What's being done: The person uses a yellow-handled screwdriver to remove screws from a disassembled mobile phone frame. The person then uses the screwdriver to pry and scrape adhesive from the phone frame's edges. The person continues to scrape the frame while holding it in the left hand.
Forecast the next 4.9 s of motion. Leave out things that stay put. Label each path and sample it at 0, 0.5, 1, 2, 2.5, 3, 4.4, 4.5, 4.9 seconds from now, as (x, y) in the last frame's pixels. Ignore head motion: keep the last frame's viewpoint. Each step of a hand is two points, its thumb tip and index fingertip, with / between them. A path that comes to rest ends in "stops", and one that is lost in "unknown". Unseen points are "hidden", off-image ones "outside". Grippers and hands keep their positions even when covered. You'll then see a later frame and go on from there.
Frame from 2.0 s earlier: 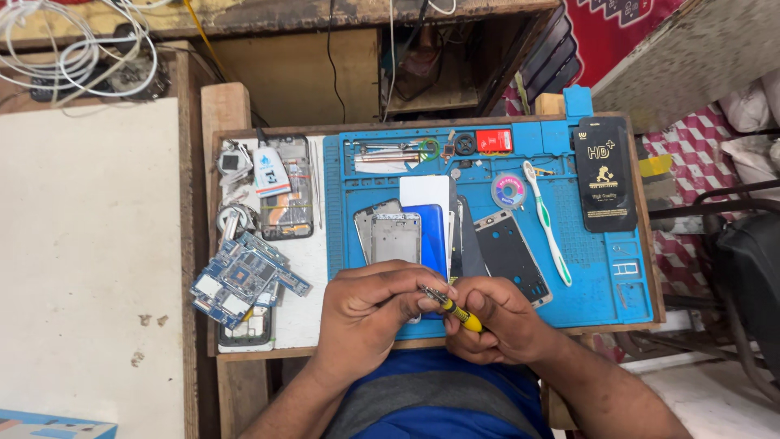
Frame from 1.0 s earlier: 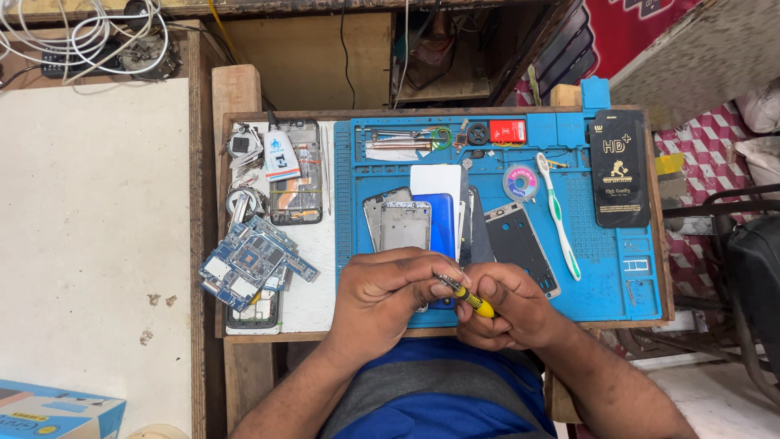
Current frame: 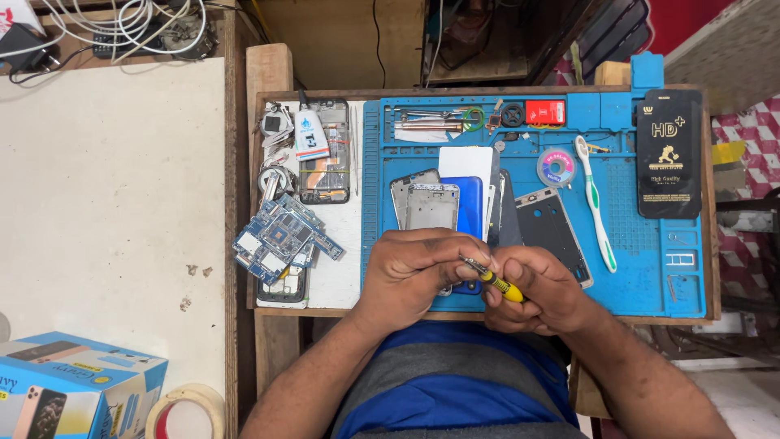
yellow-handled screwdriver: (502, 287) (498, 286) (504, 295) (534, 251) (525, 242) (526, 249) stops
small metal piece with tiny screws: (478, 267) (469, 269) (467, 273) (476, 266) (475, 235) (487, 246) (489, 263) stops
left hand: (473, 267)/(486, 260) (466, 269)/(475, 259) (467, 272)/(477, 265) (466, 268)/(480, 254) (472, 246)/(473, 200) (482, 255)/(487, 214) (490, 273)/(481, 234) (490, 272)/(480, 243) (489, 274)/(485, 254)
right hand: (520, 262)/(498, 300) (509, 262)/(492, 298) (513, 268)/(496, 307) (562, 229)/(521, 257) (497, 253)/(489, 233) (484, 267)/(485, 242) (500, 270)/(490, 262) stops

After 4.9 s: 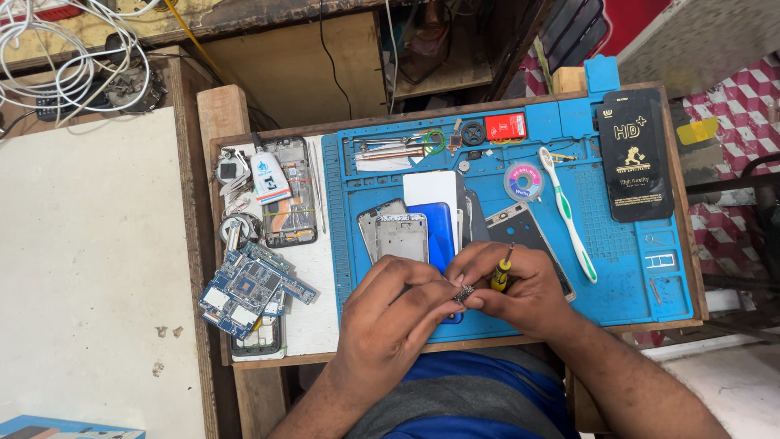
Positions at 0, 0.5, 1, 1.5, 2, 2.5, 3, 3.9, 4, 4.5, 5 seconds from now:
yellow-handled screwdriver: (501, 273) (502, 274) (497, 271) (470, 280) (466, 280) (454, 276) (454, 282) (476, 282) (479, 284) (471, 285) (470, 286)
small metal piece with tiny screws: (463, 294) (462, 286) (427, 259) (407, 250) (413, 255) (422, 261) (434, 270) (438, 274) (436, 276) stops
left hand: (460, 308)/(453, 289) (453, 307)/(455, 288) (426, 269)/(425, 246) (404, 259)/(405, 237) (409, 266)/(410, 244) (421, 272)/(420, 254) (431, 277)/(436, 265) (436, 283)/(434, 258) (431, 282)/(429, 262) (429, 291)/(435, 261) (430, 282)/(429, 271)
right hand: (473, 302)/(467, 285) (467, 295)/(461, 282) (474, 279)/(458, 252) (461, 287)/(453, 262) (456, 285)/(447, 260) (459, 284)/(447, 268) (463, 281)/(447, 284) (451, 287)/(452, 270) (453, 285)/(449, 275) (449, 288)/(447, 278) (448, 289)/(447, 275)

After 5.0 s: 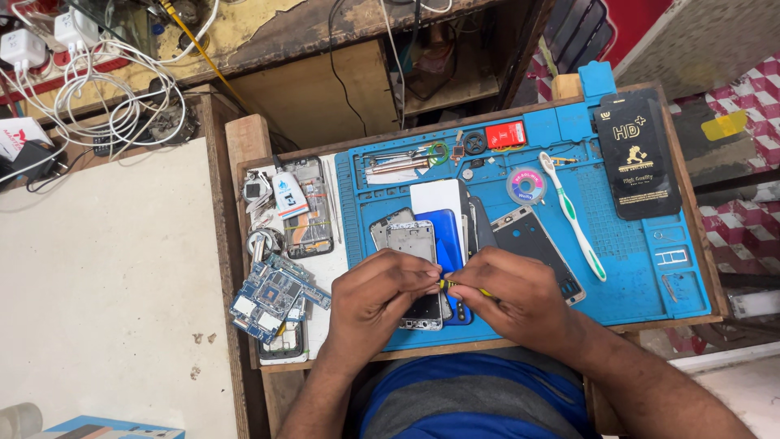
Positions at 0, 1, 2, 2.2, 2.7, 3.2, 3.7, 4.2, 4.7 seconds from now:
yellow-handled screwdriver: (475, 290) (474, 287) (477, 271) (451, 270) (485, 279) (486, 286) (462, 282) (493, 277) (490, 278)
small metal piece with tiny screws: (436, 284) (446, 290) (437, 267) (433, 270) (436, 277) (437, 281) (441, 284) (440, 277) (438, 279)
left hand: (434, 286)/(432, 276) (438, 298)/(441, 280) (432, 286)/(432, 252) (435, 288)/(431, 257) (436, 286)/(432, 269) (435, 282)/(433, 272) (436, 290)/(436, 272) (439, 293)/(438, 262) (442, 290)/(435, 261)
right hand: (454, 293)/(452, 280) (465, 284)/(465, 296) (460, 285)/(456, 265) (455, 286)/(454, 266) (470, 293)/(459, 278) (468, 301)/(462, 284) (464, 296)/(466, 275) (467, 289)/(462, 272) (461, 290)/(463, 274)

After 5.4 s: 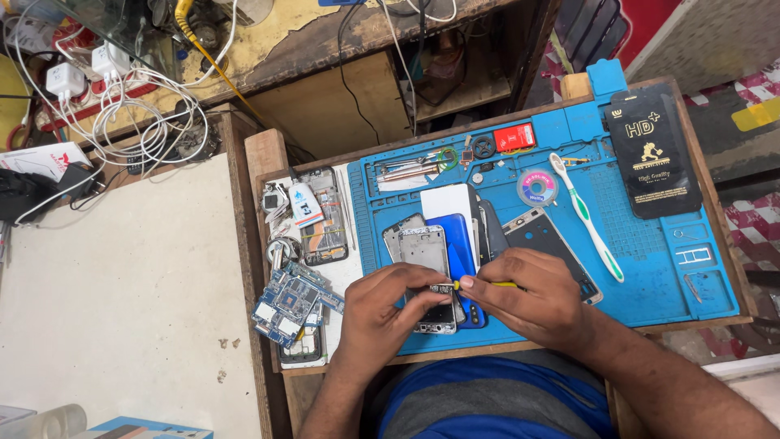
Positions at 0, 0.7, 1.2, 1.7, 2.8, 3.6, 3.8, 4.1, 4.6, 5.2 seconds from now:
yellow-handled screwdriver: (492, 285) (463, 289) (462, 287) (460, 285) (486, 277) (486, 276) (487, 277) (488, 272) (497, 222) (548, 223)
white-edged phone frame with black patch: (427, 278) (427, 278) (427, 278) (427, 278) (427, 278) (427, 278) (427, 278) (427, 278) (427, 278) (432, 298)
small metal piece with tiny screws: (442, 288) (442, 291) (441, 289) (442, 287) (445, 269) (443, 269) (443, 272) (437, 270) (460, 255) (503, 246)
left hand: (445, 297)/(439, 283) (424, 293)/(428, 283) (425, 292)/(425, 284) (427, 288)/(423, 284) (431, 277)/(429, 268) (431, 279)/(424, 257) (427, 274)/(419, 266) (415, 273)/(409, 267) (450, 280)/(438, 279) (420, 265)/(402, 244)
right hand: (465, 299)/(464, 281) (463, 301)/(470, 281) (462, 300)/(467, 280) (463, 299)/(466, 281) (464, 285)/(466, 267) (468, 284)/(468, 267) (470, 286)/(466, 264) (497, 290)/(477, 252) (501, 228)/(520, 173) (551, 221)/(578, 178)

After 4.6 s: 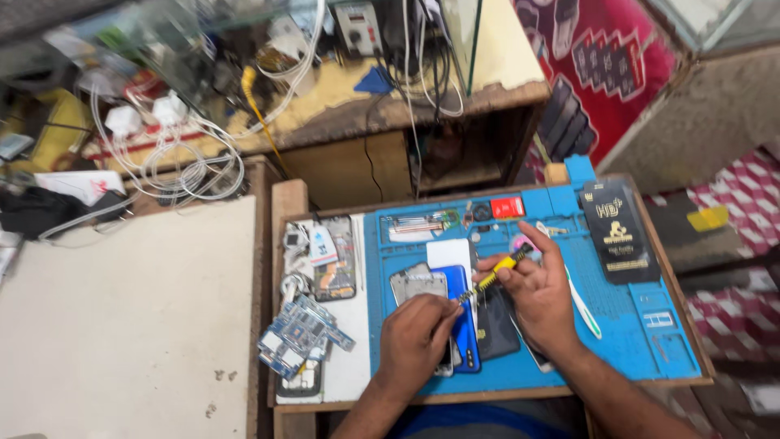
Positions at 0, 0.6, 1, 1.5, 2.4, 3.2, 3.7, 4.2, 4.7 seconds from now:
yellow-handled screwdriver: (500, 268) (542, 271) (523, 287) (498, 303) (507, 308) (507, 328) (521, 323) (498, 327) (499, 331)
white-edged phone frame with black patch: (428, 305) (438, 333) (438, 336) (433, 342) (436, 327) (455, 349) (430, 304) stops
small metal piece with tiny screws: (467, 295) (504, 290) (480, 302) (463, 307) (468, 309) (463, 325) (479, 304) (464, 304) (460, 310)
left hand: (459, 313)/(449, 312) (430, 302)/(416, 282) (434, 308)/(421, 280) (429, 299)/(420, 276) (430, 352)/(452, 304) (458, 326)/(469, 288) (415, 289)/(424, 250) (407, 288)/(424, 250) (397, 286)/(431, 256)
right hand: (504, 272)/(518, 229) (545, 269)/(565, 237) (519, 291)/(548, 252) (499, 312)/(519, 275) (506, 316)/(536, 290) (509, 335)/(540, 312) (516, 327)/(553, 305) (495, 335)/(503, 321) (496, 337)/(502, 320)

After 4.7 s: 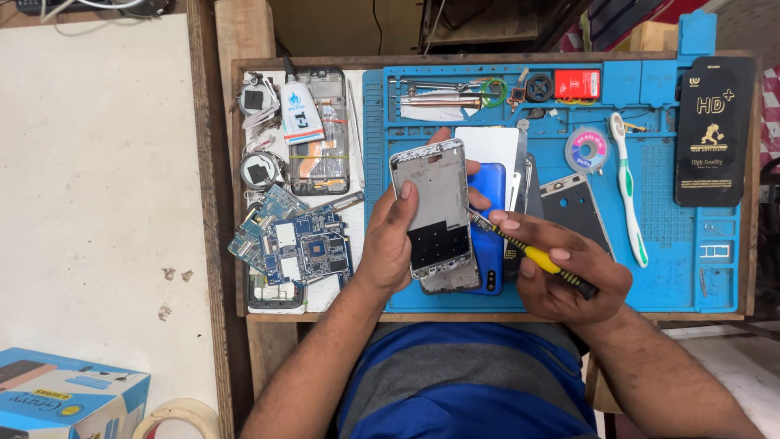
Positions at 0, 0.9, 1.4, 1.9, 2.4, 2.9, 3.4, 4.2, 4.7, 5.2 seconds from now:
yellow-handled screwdriver: (537, 256) (525, 259) (522, 255) (518, 251) (521, 249) (527, 256) (527, 258) (503, 235) (494, 233) (493, 231)
small metal piece with tiny screws: (484, 222) (482, 222) (478, 220) (473, 217) (477, 216) (479, 220) (479, 221) (470, 213) stops
left hand: (403, 182)/(443, 137) (421, 184)/(448, 161) (417, 184)/(443, 160) (417, 185)/(442, 162) (422, 186)/(449, 166) (419, 184)/(446, 162) (417, 190)/(452, 172) (408, 187)/(434, 162) stops
right hand: (526, 259)/(553, 245) (514, 261)/(538, 254) (513, 260)/(534, 251) (510, 256)/(532, 249) (508, 254)/(537, 249) (516, 261)/(541, 252) (516, 260)/(546, 254) (508, 243)/(530, 238) (504, 249)/(519, 249) (503, 247)/(512, 245)

